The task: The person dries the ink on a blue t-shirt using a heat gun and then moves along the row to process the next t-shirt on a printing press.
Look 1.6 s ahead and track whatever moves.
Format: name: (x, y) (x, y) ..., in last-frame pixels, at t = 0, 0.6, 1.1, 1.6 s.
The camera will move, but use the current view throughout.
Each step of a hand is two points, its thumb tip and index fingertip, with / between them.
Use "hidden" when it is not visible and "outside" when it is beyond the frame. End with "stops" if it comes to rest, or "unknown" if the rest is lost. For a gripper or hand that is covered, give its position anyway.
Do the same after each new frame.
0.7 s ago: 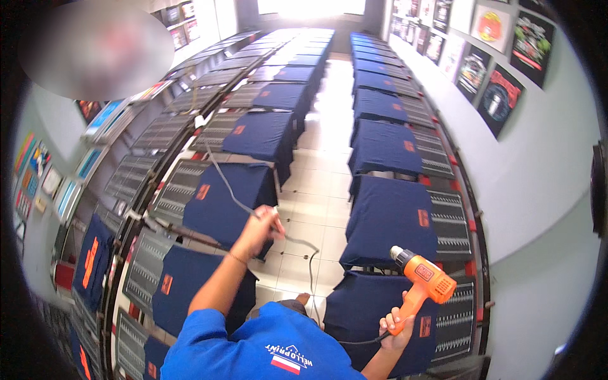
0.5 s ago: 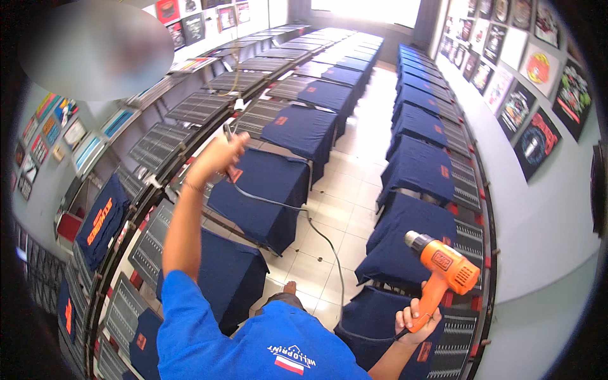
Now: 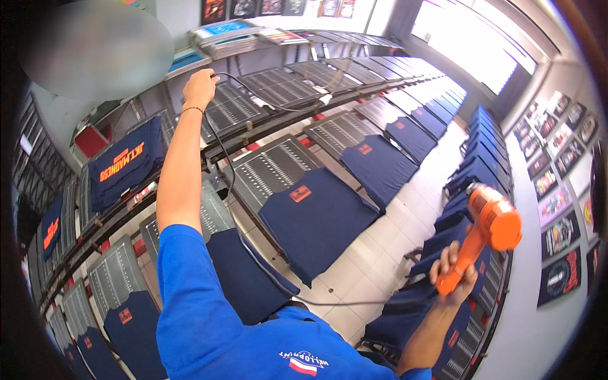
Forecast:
orange heat gun: (488, 224) (261, 55) (244, 164) (249, 158)
dark power cord: (231, 171) (322, 132) (276, 176) (310, 139)
left hand: (218, 77)/(212, 77) (173, 201)/(178, 204) (308, 371)/(311, 367) outside
right hand: (476, 265)/(472, 227) (292, 78)/(285, 55) (266, 165)/(259, 154) (269, 160)/(261, 149)

